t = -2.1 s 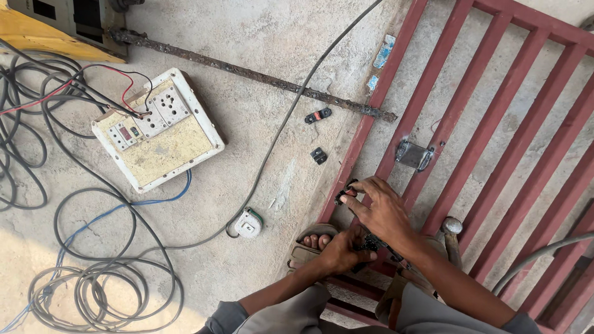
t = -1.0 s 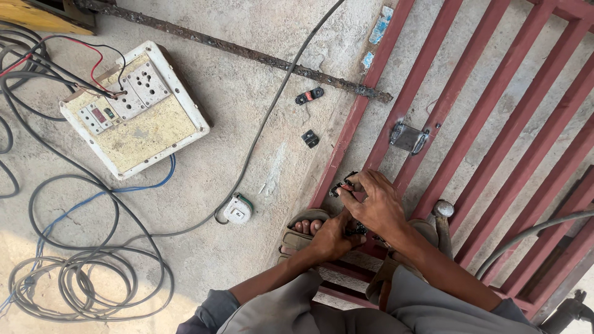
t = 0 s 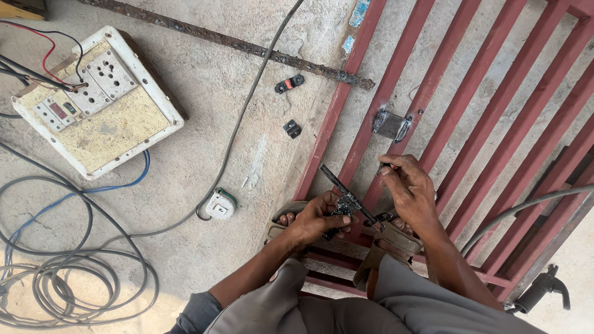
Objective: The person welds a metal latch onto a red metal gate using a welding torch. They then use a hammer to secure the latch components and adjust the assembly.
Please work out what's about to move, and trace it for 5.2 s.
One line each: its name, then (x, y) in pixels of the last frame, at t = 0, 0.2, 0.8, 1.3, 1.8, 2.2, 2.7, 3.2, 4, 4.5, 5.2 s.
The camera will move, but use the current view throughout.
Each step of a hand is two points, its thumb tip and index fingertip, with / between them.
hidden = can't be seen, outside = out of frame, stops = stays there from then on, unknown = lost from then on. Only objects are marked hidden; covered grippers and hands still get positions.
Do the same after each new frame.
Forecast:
black sliding bolt latch: (347, 199) (335, 182) (339, 184) (274, 161) (291, 138) (292, 127) (293, 133) (286, 129) (289, 128) (293, 131) (235, 162)
black latch guide bracket: (383, 168) (403, 200) (370, 185) (338, 184) (346, 182) (285, 188) hidden hidden hidden hidden (269, 186)
black latch guide bracket: (381, 220) (373, 197) (375, 204) (314, 152) (328, 144) (326, 144) (330, 145) (325, 139) (325, 139) (321, 132) (302, 108)
wooden-handled hammer: (426, 206) (426, 206) (426, 206) (426, 206) (426, 206) (426, 206) (431, 206) (458, 187) (356, 177) (393, 149) (370, 185)
left hand: (347, 218)/(344, 208) (339, 199)/(338, 189) (342, 201)/(338, 190) (283, 169)/(284, 164) (298, 147)/(295, 149) (297, 139)/(287, 141) (300, 147)/(291, 148) (295, 141)/(286, 142) (296, 139)/(287, 140) (294, 147)/(289, 141) (293, 123)/(288, 115)
right hand: (390, 173)/(386, 162) (411, 194)/(403, 191) (373, 189)/(369, 189) (343, 180)/(337, 174) (337, 177)/(338, 169) (288, 195)/(285, 179) (420, 222)/(446, 220) (450, 211)/(456, 212) (366, 186)/(378, 171) (397, 178)/(391, 189) (380, 206)/(379, 225)

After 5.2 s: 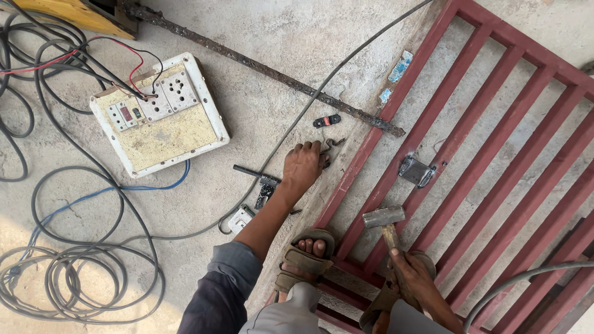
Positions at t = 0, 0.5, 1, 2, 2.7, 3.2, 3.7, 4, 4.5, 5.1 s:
black latch guide bracket: (331, 145) (342, 173) (345, 173) (350, 170) (342, 166) (349, 166) (340, 167) (341, 182) (334, 178) (323, 174)
wooden-handled hammer: (387, 226) (382, 230) (379, 205) (391, 179) (370, 192) (385, 165) (397, 189) (399, 204) (393, 207) (385, 79)
left hand: (321, 157)/(317, 149) (332, 175)/(331, 174) (336, 168)/(333, 170) (342, 165)/(334, 167) (342, 165)/(335, 167) (342, 162)/(335, 163) (336, 169)/(335, 167) (350, 173)/(352, 158) (326, 183)/(321, 171) (319, 177)/(317, 178)
right hand: (394, 249)/(390, 269) (390, 257)/(388, 271) (384, 241)/(389, 245) (392, 216)/(405, 217) (382, 215)/(396, 208) (383, 203)/(397, 202) (393, 220)/(401, 227) (395, 236)/(399, 242) (390, 240)/(398, 241) (396, 154)/(415, 113)

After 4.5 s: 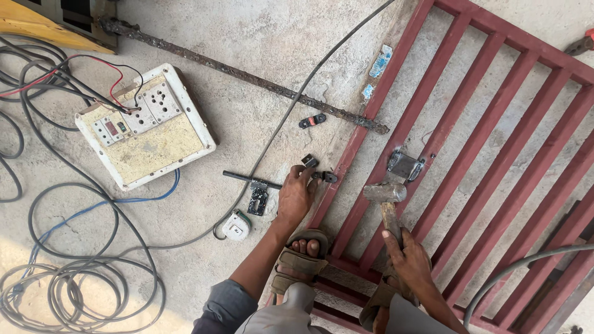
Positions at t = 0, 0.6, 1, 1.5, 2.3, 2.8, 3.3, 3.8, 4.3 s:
black latch guide bracket: (326, 176) (315, 173) (326, 173) (334, 175) (337, 176) (335, 176) (331, 173) (332, 173) (341, 190)
wooden-handled hammer: (386, 201) (360, 77) (352, 73) (358, 193) (392, 200) (381, 201) (356, 187) (374, 194) (368, 240)
left hand: (318, 182)/(312, 170) (310, 176)/(309, 177) (318, 170)/(322, 174) (331, 169)/(324, 179) (331, 172)/(324, 175) (330, 171)/(322, 175) (329, 171)/(323, 173) (323, 168)/(321, 172) (336, 199)/(339, 213)
right hand: (385, 234)/(395, 234) (381, 150)/(398, 108) (385, 121)/(400, 102) (377, 233)/(388, 230) (389, 239)/(394, 228) (382, 231)/(398, 217) (376, 221)/(391, 217) (393, 234)/(398, 249) (384, 266)/(398, 247)

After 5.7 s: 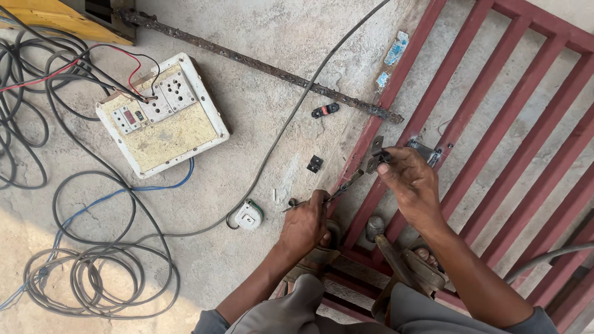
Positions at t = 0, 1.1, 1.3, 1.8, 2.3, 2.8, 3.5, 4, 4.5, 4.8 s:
black sliding bolt latch: (340, 192) (346, 197) (339, 198) (341, 205) (338, 213) (332, 197) (334, 187) (337, 187) (336, 188) (339, 192)
black latch guide bracket: (292, 204) (292, 204) (292, 204) (292, 204) (292, 204) (297, 204) (300, 196) (353, 217) (396, 200) (395, 197)
black latch guide bracket: (376, 155) (355, 163) (349, 166) (351, 172) (342, 188) (329, 185) (330, 174) (328, 175) (326, 178) (326, 182)
left hand: (326, 208)/(320, 199) (330, 214)/(332, 205) (325, 212)/(326, 207) (325, 225)/(331, 221) (325, 228)/(330, 224) (296, 202)/(293, 202) (299, 203)/(293, 186) (340, 212)/(324, 187) (333, 205)/(331, 204) (333, 211)/(333, 207)
right hand: (379, 172)/(380, 160) (357, 173)/(363, 167) (348, 173)/(353, 168) (346, 180)/(353, 177) (343, 198)/(358, 191) (342, 206)/(344, 198) (347, 192)/(351, 178) (358, 223)/(355, 209) (398, 212)/(400, 197) (396, 209)/(396, 194)

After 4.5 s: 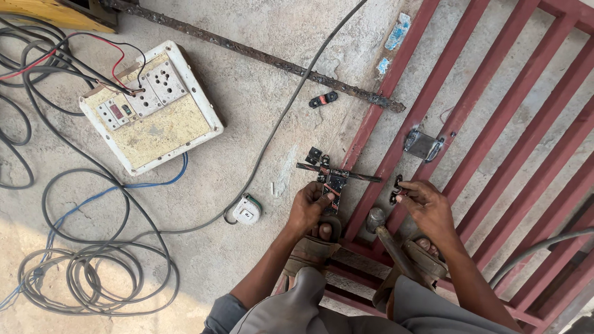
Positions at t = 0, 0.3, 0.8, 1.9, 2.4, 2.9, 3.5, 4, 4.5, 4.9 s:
black sliding bolt latch: (335, 178) (338, 183) (342, 186) (370, 162) (380, 151) (376, 153) (364, 154) stops
black latch guide bracket: (396, 189) (394, 187) (399, 187) (423, 166) (423, 154) (413, 152) stops
black latch guide bracket: (324, 169) (325, 173) (331, 173) (361, 147) (371, 136) (370, 135) (361, 132) (359, 130) (358, 133) (362, 133)
left hand: (332, 195)/(330, 195) (332, 202)/(332, 198) (336, 203)/(336, 198) (361, 178)/(361, 173) (372, 167)/(370, 160) (370, 156)/(362, 158) (346, 148)/(359, 129) (343, 135)/(355, 125) (345, 140)/(356, 128) (352, 144)/(360, 129)
right hand: (398, 201)/(399, 186) (395, 199)/(396, 184) (397, 199)/(397, 187) (409, 177)/(421, 160) (410, 167)/(421, 156) (368, 180)/(362, 184) (355, 181)/(349, 185) (357, 179)/(350, 183) stops

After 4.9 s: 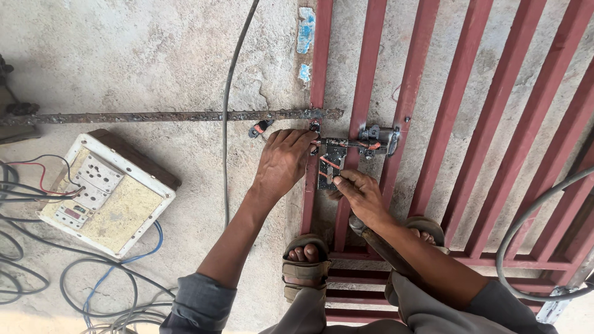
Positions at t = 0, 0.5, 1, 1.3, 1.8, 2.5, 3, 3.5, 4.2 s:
black sliding bolt latch: (333, 150) (333, 148) (332, 148) (332, 147) (329, 147) (332, 146) (337, 142) (334, 138) (334, 138)
left hand: (310, 150)/(312, 132) (269, 117)/(278, 105) (274, 117)/(280, 100) (300, 145)/(312, 130) (301, 143)/(304, 127) (316, 145)/(301, 127) (316, 144)/(304, 125) (296, 153)/(281, 137) (261, 234)/(238, 219)
right hand: (337, 178)/(332, 181) (337, 176)/(333, 180) (332, 176)/(328, 182) (334, 174)/(329, 176) (332, 173)/(328, 176) (339, 177)/(338, 173) (368, 148)/(373, 133) (375, 188)/(380, 179) (392, 210)/(397, 199)

